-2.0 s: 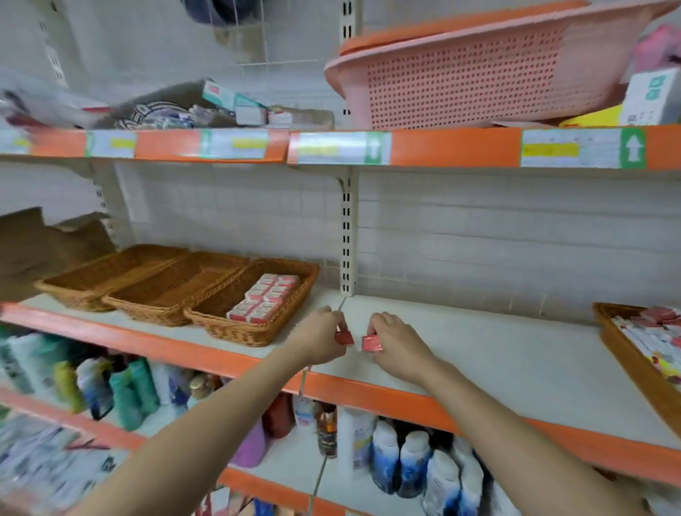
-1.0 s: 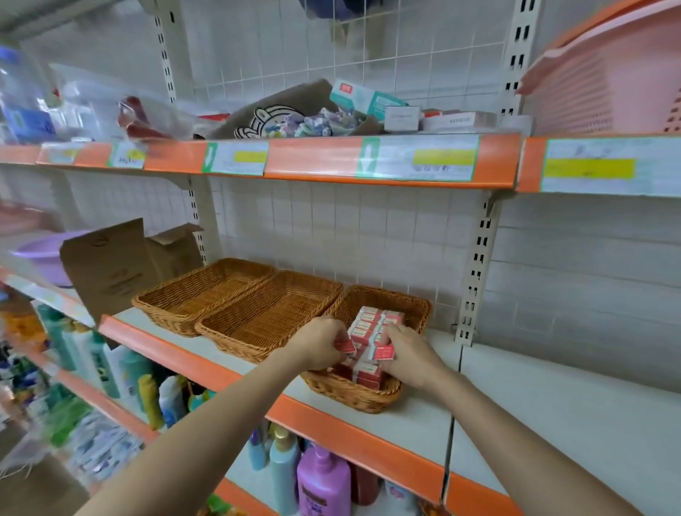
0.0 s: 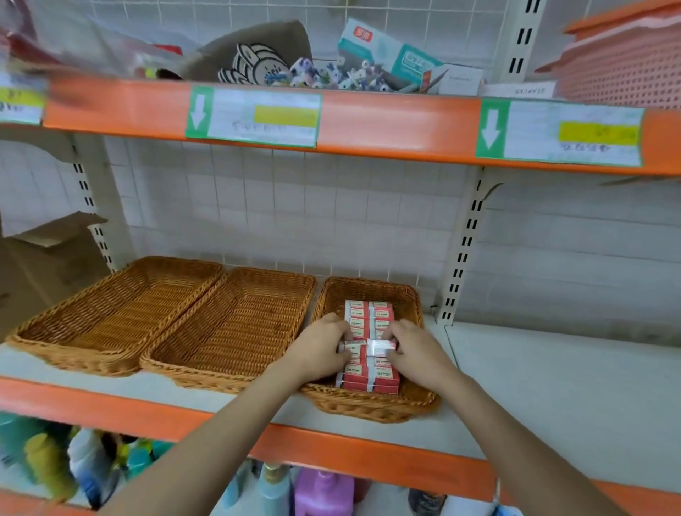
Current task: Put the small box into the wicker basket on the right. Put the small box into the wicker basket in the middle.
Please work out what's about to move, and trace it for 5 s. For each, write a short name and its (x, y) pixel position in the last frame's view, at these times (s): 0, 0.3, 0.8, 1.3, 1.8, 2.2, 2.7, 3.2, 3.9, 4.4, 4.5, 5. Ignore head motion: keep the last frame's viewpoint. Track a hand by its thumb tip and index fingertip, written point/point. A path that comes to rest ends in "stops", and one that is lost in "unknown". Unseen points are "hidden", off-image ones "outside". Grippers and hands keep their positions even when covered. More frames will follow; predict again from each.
left hand: (354, 344)/(354, 328) (350, 349)/(355, 323) (353, 344)/(354, 322) (354, 337)/(354, 329) (360, 341)/(350, 344) (404, 386)/(382, 354) outside/(524, 430) outside outside outside outside outside
right hand: (382, 345)/(379, 334) (375, 351)/(378, 329) (384, 345)/(382, 329) (385, 344)/(382, 338) (387, 345)/(381, 339) (408, 408)/(415, 363) outside/(576, 455) outside outside outside outside outside

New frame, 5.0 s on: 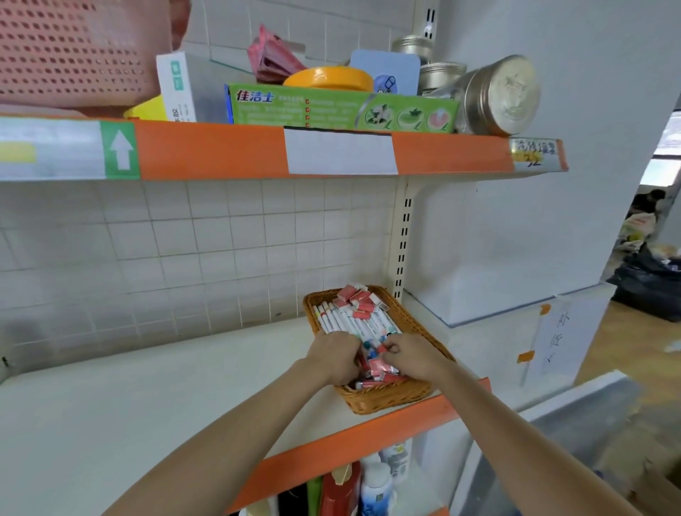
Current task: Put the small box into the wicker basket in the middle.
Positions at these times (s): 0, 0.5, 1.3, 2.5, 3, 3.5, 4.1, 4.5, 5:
small red and white box: hidden (353, 341) (352, 347) outside outside outside outside outside outside
small red and white box: hidden (385, 350) (390, 347) outside outside outside outside outside outside
left hand: (358, 356)/(352, 353) (358, 339)/(345, 331) (355, 349)/(344, 333) outside outside outside outside outside outside
right hand: (382, 354)/(387, 356) (391, 351)/(385, 346) (384, 350)/(393, 345) outside outside outside outside outside outside

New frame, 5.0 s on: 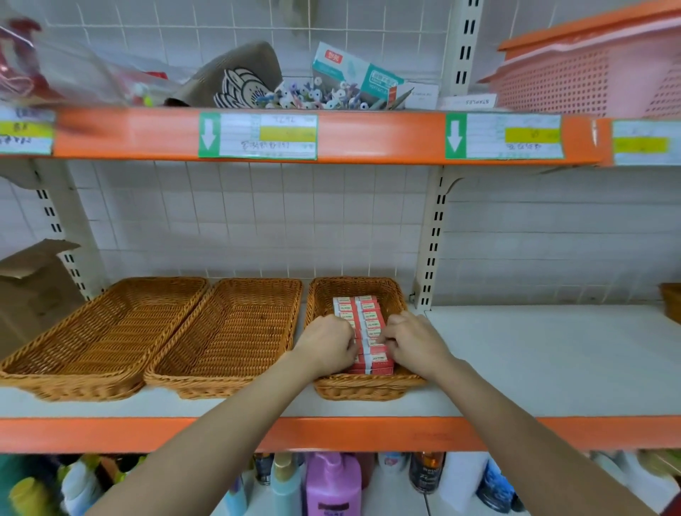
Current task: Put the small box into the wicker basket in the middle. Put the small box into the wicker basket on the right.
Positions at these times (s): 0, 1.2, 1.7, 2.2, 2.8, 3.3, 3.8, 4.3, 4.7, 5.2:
small red and white box: hidden hidden hidden hidden hidden hidden outside outside (556, 372) (426, 355)
small red and white box: hidden hidden hidden hidden hidden outside outside outside (606, 373) (474, 356)
left hand: (360, 335)/(346, 343) (601, 467)/(553, 392) outside outside outside outside outside outside/(676, 342) (564, 380)/(546, 366) (430, 363)/(411, 344)
right hand: (382, 333)/(374, 330) (607, 488)/(590, 411) outside outside outside outside outside outside (596, 382)/(590, 359) (470, 363)/(464, 343)

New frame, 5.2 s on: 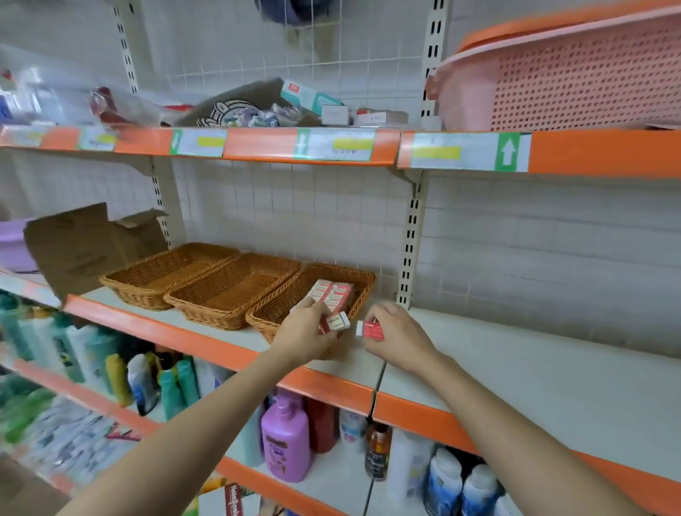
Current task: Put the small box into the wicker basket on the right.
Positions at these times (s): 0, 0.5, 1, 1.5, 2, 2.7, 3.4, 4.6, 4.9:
small red and white box: (336, 322) (309, 305) (297, 316) (297, 304) (300, 309) (298, 310) (300, 316) (297, 313) hidden
small red and white box: (370, 331) (335, 303) (316, 317) (321, 310) (322, 312) (322, 314) (320, 316) (314, 316) hidden
left hand: (334, 328)/(329, 312) (308, 307)/(306, 294) (293, 315)/(297, 306) (300, 310)/(294, 299) (300, 312)/(310, 296) (295, 313)/(301, 314) (296, 302)/(295, 306) (297, 309)/(297, 300) (310, 315)/(311, 297)
right hand: (362, 334)/(367, 319) (333, 292)/(338, 299) (322, 304)/(321, 309) (315, 313)/(325, 295) (318, 312)/(326, 295) (320, 315)/(327, 298) (317, 314)/(323, 299) (319, 309)/(321, 304) (311, 320)/(334, 303)

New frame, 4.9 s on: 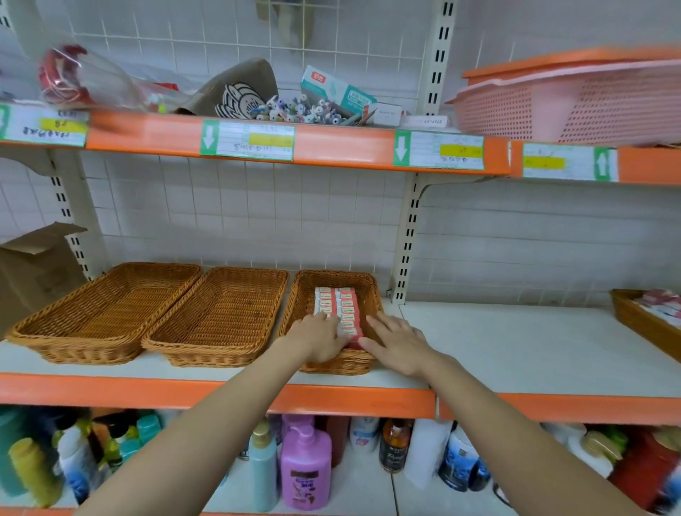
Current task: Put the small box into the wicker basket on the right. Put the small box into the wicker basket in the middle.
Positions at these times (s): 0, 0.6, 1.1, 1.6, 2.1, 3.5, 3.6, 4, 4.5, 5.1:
small red and white box: hidden hidden hidden hidden hidden (670, 294) (662, 295) (583, 309) (453, 327) (346, 303)
small red and white box: hidden hidden hidden hidden hidden outside outside (618, 313) (492, 331) (388, 299)
left hand: (351, 332)/(336, 311) (515, 400)/(484, 349) outside/(661, 378) outside outside (679, 300)/(668, 290) (672, 298)/(658, 284) (591, 314)/(579, 297) (460, 338)/(448, 312) (355, 307)/(345, 292)
right hand: (360, 337)/(368, 313) (529, 413)/(525, 362) outside outside outside outside outside (613, 314)/(601, 304) (489, 334)/(480, 323) (382, 304)/(375, 292)

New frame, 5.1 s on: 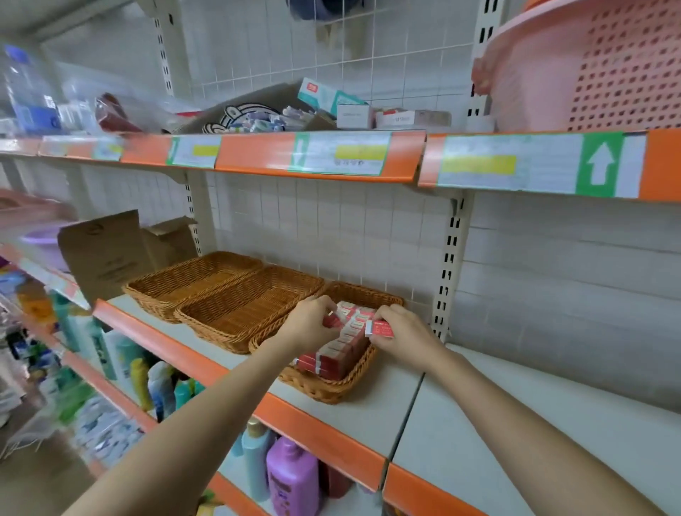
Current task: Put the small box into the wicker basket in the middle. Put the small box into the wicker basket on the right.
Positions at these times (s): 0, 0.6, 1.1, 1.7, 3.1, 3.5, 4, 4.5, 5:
small red and white box: (331, 320) (339, 312) (333, 313) (331, 317) (347, 303) (346, 302) (343, 304) stops
small red and white box: (380, 329) (360, 317) (357, 316) (359, 320) (365, 308) stops
left hand: (338, 327)/(336, 309) (335, 303)/(342, 305) (338, 318)/(339, 304) (328, 315)/(350, 313) (347, 302)/(350, 299) (346, 303)/(353, 296) (355, 318)/(363, 292) (435, 428)/(441, 372) outside
right hand: (368, 332)/(370, 317) (351, 315)/(353, 305) (351, 312)/(356, 304) (351, 321)/(355, 313) (359, 305)/(364, 312) (362, 306)/(368, 296) (362, 326)/(380, 301) (454, 440)/(481, 391) outside

